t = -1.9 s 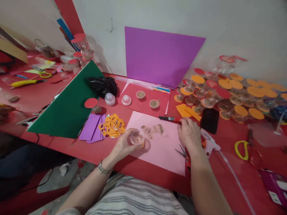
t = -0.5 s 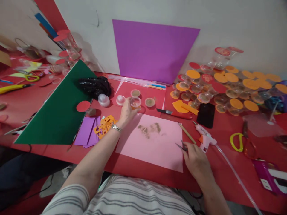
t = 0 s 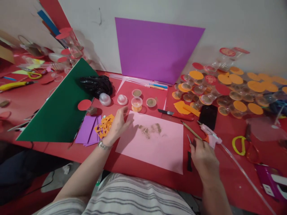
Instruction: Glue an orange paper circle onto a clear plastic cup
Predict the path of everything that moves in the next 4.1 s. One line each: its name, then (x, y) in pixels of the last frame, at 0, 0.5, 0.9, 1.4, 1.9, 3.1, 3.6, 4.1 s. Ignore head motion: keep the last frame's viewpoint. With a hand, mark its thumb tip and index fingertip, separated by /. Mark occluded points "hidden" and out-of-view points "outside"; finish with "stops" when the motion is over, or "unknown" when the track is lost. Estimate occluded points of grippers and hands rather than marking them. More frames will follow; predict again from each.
pink paper sheet: (152, 141) (152, 141) (151, 143) (150, 144) (146, 143) (155, 145) (158, 140) (155, 141)
left hand: (133, 119)/(128, 108) (125, 138)/(124, 128) (125, 133)/(125, 125) (124, 138)/(123, 139) (122, 138)/(117, 140) (132, 139)/(131, 123) (146, 144)/(149, 145) (150, 161)/(155, 150)
right hand: (193, 143)/(193, 139) (188, 157)/(186, 149) (190, 152)/(184, 146) (183, 154)/(182, 146) (186, 150)/(184, 145) (175, 142)/(177, 139) (178, 140)/(171, 137) (165, 165)/(167, 150)

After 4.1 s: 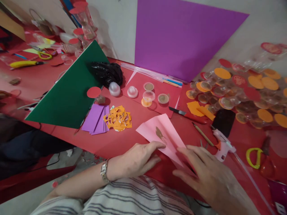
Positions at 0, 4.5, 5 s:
clear plastic hourglass cup with orange base: (148, 99) hidden (161, 138)
left hand: (158, 159)/(164, 149) (164, 146)/(165, 142) (168, 148)/(166, 132)

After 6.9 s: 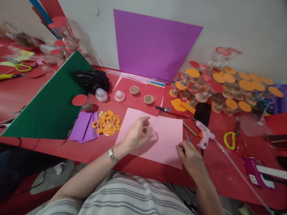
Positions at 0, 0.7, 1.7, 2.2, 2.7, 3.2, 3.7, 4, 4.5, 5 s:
pink hot glue gun: (205, 134) (205, 133) (174, 139) (170, 132) (176, 139) (180, 152) (176, 151) stops
left hand: (151, 132)/(149, 119) (150, 137)/(144, 115) (147, 138)/(143, 118) (143, 137)/(134, 121) (150, 149)/(141, 127) (147, 133)/(142, 127) (146, 134)/(142, 125) (145, 134)/(142, 123) (146, 133)/(142, 124) (145, 133)/(144, 125)
right hand: (177, 146)/(178, 150) (200, 137)/(205, 140) (172, 149)/(180, 145) (167, 142)/(172, 137) (169, 150)/(170, 146) (170, 163)/(168, 163) (170, 166)/(164, 159) (166, 165)/(163, 158) (170, 168)/(166, 163) (171, 166)/(168, 161)

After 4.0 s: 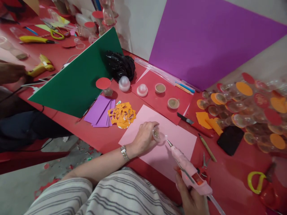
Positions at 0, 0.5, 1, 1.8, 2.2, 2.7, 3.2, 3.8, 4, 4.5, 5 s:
pink hot glue gun: (189, 170) (189, 170) (189, 168) (189, 167) (189, 167) (189, 166) (189, 164) (189, 163) (190, 165) (194, 167) (190, 168)
right hand: (174, 179)/(171, 170) (176, 183)/(171, 175) (177, 181)/(174, 173) (180, 181)/(176, 174) (177, 182)/(175, 172) (178, 180)/(173, 174) (178, 178)/(177, 172) (176, 174)/(176, 169) (178, 178)/(177, 172) (183, 184)/(178, 176) (184, 186)/(179, 177)

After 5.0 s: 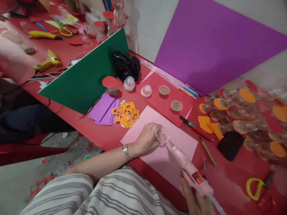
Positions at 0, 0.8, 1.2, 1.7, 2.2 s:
right hand: (183, 188)/(179, 178) (185, 191)/(180, 179) (185, 186)/(179, 179) (186, 180)/(183, 182) (184, 179)/(182, 173)

